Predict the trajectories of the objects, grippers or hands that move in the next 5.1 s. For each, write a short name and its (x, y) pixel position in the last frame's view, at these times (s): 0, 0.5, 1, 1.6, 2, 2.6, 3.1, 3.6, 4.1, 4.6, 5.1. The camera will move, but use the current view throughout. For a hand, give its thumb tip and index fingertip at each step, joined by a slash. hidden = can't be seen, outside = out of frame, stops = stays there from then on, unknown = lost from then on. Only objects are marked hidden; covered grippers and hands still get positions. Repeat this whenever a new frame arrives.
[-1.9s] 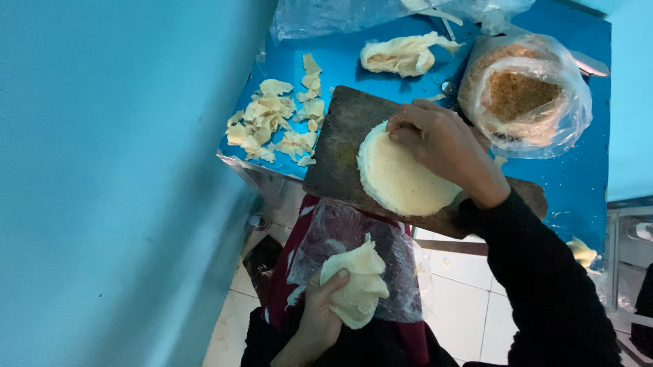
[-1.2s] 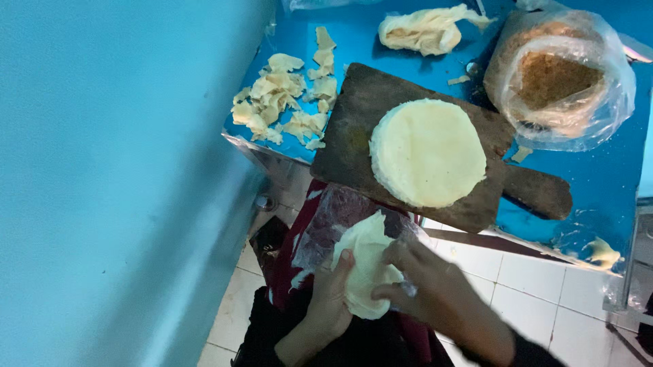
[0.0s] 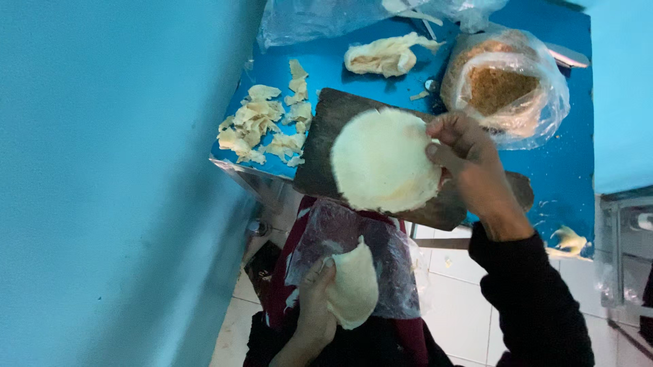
bunch of thin pale wrappers: (353, 284) (359, 288) (360, 289) (363, 290) (365, 292) (364, 291) (363, 291) (369, 289) (409, 259) (393, 243) (400, 239)
thin round pale wrapper: (387, 160) (398, 162) stops
left hand: (328, 263)/(341, 264) (338, 258)/(353, 261) (340, 262)/(354, 263) (342, 265)/(356, 268) (345, 268)/(357, 269) (347, 264)/(360, 265) (345, 264)/(357, 265) (346, 260)/(363, 261) (350, 247)/(374, 242) (372, 271)/(386, 242) (388, 282)/(384, 234)
right hand: (426, 148)/(429, 132) (442, 136)/(441, 127) (441, 142)/(450, 123) (430, 193)/(429, 182) (441, 141)/(440, 130) (428, 128)/(427, 121) (430, 152)/(430, 125) (453, 179)/(447, 166) (436, 248)/(446, 219) (400, 298)/(410, 280) (404, 287)/(409, 272)

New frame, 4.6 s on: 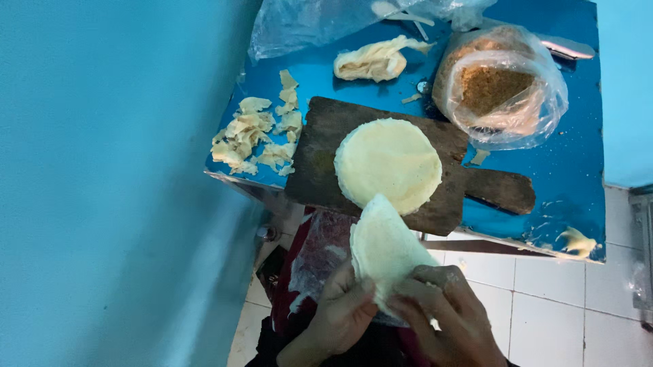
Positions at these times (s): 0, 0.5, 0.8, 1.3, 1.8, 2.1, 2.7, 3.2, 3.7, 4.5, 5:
bunch of thin pale wrappers: (388, 250) (395, 245) (393, 251) (384, 278) (378, 282) (379, 283) (312, 288) (309, 274) (354, 295) (380, 258) (388, 256)
thin round wrapper with small holes: hidden hidden hidden hidden hidden hidden (491, 253) (392, 158) (383, 155) (389, 164) (388, 166)
left hand: (368, 279)/(383, 248) (383, 290)/(379, 241) (389, 294)/(384, 246) (372, 283)/(378, 252) (352, 278)/(360, 264) (350, 277)/(360, 265) (285, 280)/(296, 254) (277, 269)/(288, 237) (361, 245)/(371, 229) (397, 240)/(380, 191) (398, 244)/(390, 204)
right hand: (396, 305)/(404, 288) (400, 294)/(403, 279) (419, 287)/(416, 277) (402, 288)/(408, 256) (415, 262)/(415, 255) (402, 276)/(402, 260) (514, 234)/(508, 227) (432, 134)/(422, 122) (396, 131)/(393, 125) (430, 154)/(430, 140) (440, 164)/(439, 148)

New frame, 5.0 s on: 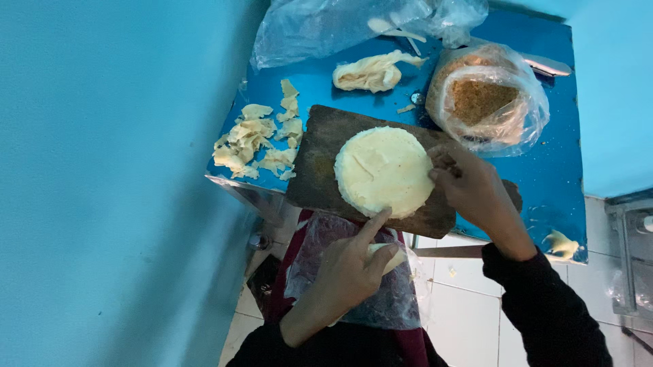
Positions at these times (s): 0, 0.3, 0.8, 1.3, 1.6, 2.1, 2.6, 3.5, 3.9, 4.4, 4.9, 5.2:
bunch of thin pale wrappers: (386, 259) (388, 263) (391, 263) (354, 273) (383, 256) (356, 275) (400, 281) (375, 254) (378, 270) (385, 278) (378, 283) (379, 274)
left hand: (395, 247)/(387, 208) (395, 251)/(385, 209) (399, 252)/(387, 211) (369, 242)/(366, 208) (392, 240)/(378, 199) (366, 226)/(375, 205) (360, 274)/(375, 251) (372, 300)/(371, 256) (365, 291)/(367, 253) (362, 295)/(367, 259) (373, 295)/(373, 278) (382, 298)/(376, 282)
right hand: (434, 170)/(433, 155) (412, 159)/(404, 147) (384, 165)/(377, 157) (409, 155)/(409, 137) (409, 149)/(413, 143) (426, 168)/(427, 149) (415, 259)/(413, 244) (389, 323)/(388, 302) (411, 289)/(411, 284) (409, 287)/(407, 271) (402, 293)/(394, 293) (397, 295)/(389, 292)

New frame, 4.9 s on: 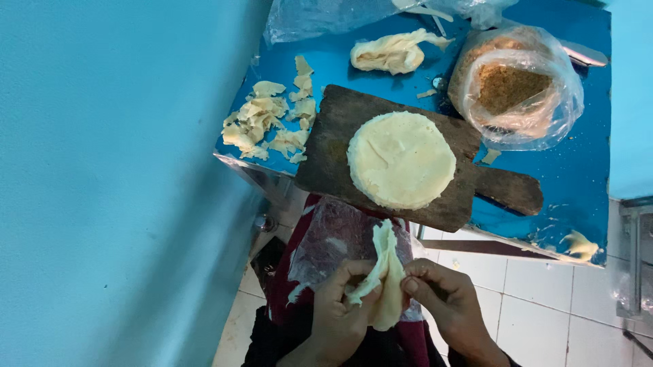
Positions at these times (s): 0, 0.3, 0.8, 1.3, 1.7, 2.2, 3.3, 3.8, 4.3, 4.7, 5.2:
bunch of thin pale wrappers: (384, 273) (385, 264) (391, 262) (385, 270) (384, 265) (373, 275) (346, 272) (341, 283) (339, 213) (335, 201) (330, 197)
thin round pale wrapper: hidden hidden hidden hidden hidden hidden (435, 267) (431, 241) (410, 168) (409, 161) (407, 160)
left hand: (378, 285)/(379, 268) (387, 289)/(382, 272) (388, 288)/(385, 274) (377, 276)/(376, 276) (368, 277)/(369, 274) (365, 259)/(372, 256) (302, 273)/(315, 259) (379, 244)/(383, 210) (370, 156)/(363, 147) (366, 146)/(362, 135) (358, 147)/(352, 124)
right hand: (407, 285)/(399, 284) (402, 287)/(394, 283) (403, 287)/(397, 285) (412, 281)/(404, 277) (399, 275)/(402, 265) (397, 280)/(399, 268) (457, 257)/(455, 245) (441, 226)/(439, 206) (430, 156)/(435, 136) (443, 146)/(444, 124) (448, 148)/(456, 119)

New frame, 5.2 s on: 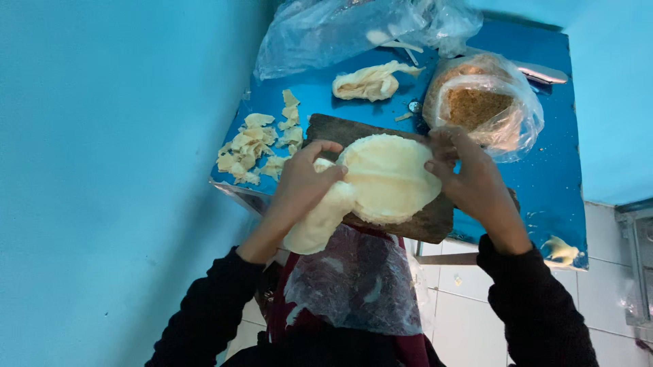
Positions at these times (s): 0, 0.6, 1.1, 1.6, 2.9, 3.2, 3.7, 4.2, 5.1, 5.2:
bunch of thin pale wrappers: (321, 216) (344, 228) (339, 237) (337, 239) (338, 246) (328, 256) (376, 272) (372, 266) (368, 272) (359, 272)
left hand: (345, 168)/(339, 147) (360, 205)/(362, 199) (353, 211)/(355, 204) (352, 209)/(352, 206) (355, 217)/(361, 197) (342, 215)/(342, 203) (347, 239)/(365, 241) (348, 253)/(372, 240) (353, 265)/(361, 234) (334, 256)/(344, 235)
right hand: (427, 164)/(432, 137) (404, 227)/(403, 206) (391, 143)/(387, 134) (387, 139)/(386, 133) (412, 190)/(403, 177) (366, 186)/(351, 152) (412, 244)/(413, 236) (387, 287)/(399, 255) (397, 263)/(400, 252) (417, 243)/(420, 237)

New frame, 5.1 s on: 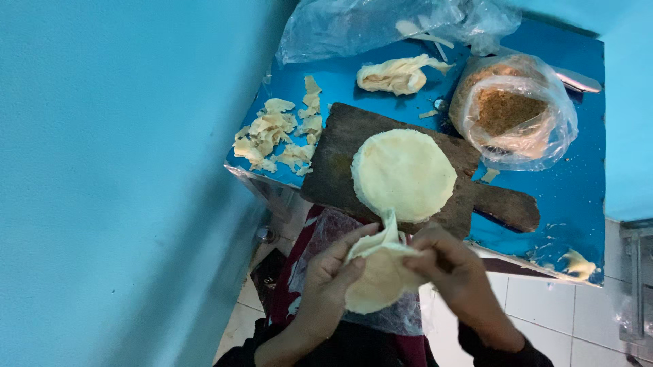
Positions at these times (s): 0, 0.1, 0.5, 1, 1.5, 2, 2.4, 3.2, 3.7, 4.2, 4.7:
bunch of thin pale wrappers: (377, 270) (367, 269) (317, 277) (320, 245) (330, 206) (285, 198) (296, 193) (391, 272) (394, 270) (395, 257) (391, 257)
thin round pale wrapper: hidden (416, 259) (474, 213) (399, 186) (406, 176) stops
left hand: (363, 262)/(373, 231) (344, 252)/(355, 231) (297, 222)/(320, 213) (359, 187)/(360, 187) (371, 151)/(365, 146) (366, 189)/(371, 170) (360, 197)/(366, 189) (376, 270)/(380, 241) (368, 255)/(389, 260) (377, 274)/(397, 263) (376, 274)/(375, 251)
right hand: (407, 263)/(411, 253) (429, 245)/(432, 239) (482, 201)/(479, 194) (414, 163)/(417, 165) (433, 147)/(434, 141) (449, 184)/(453, 161) (431, 208)/(429, 196) (417, 258)/(417, 243) (423, 276)/(437, 257) (402, 296)/(415, 273) (406, 295)/(408, 286)

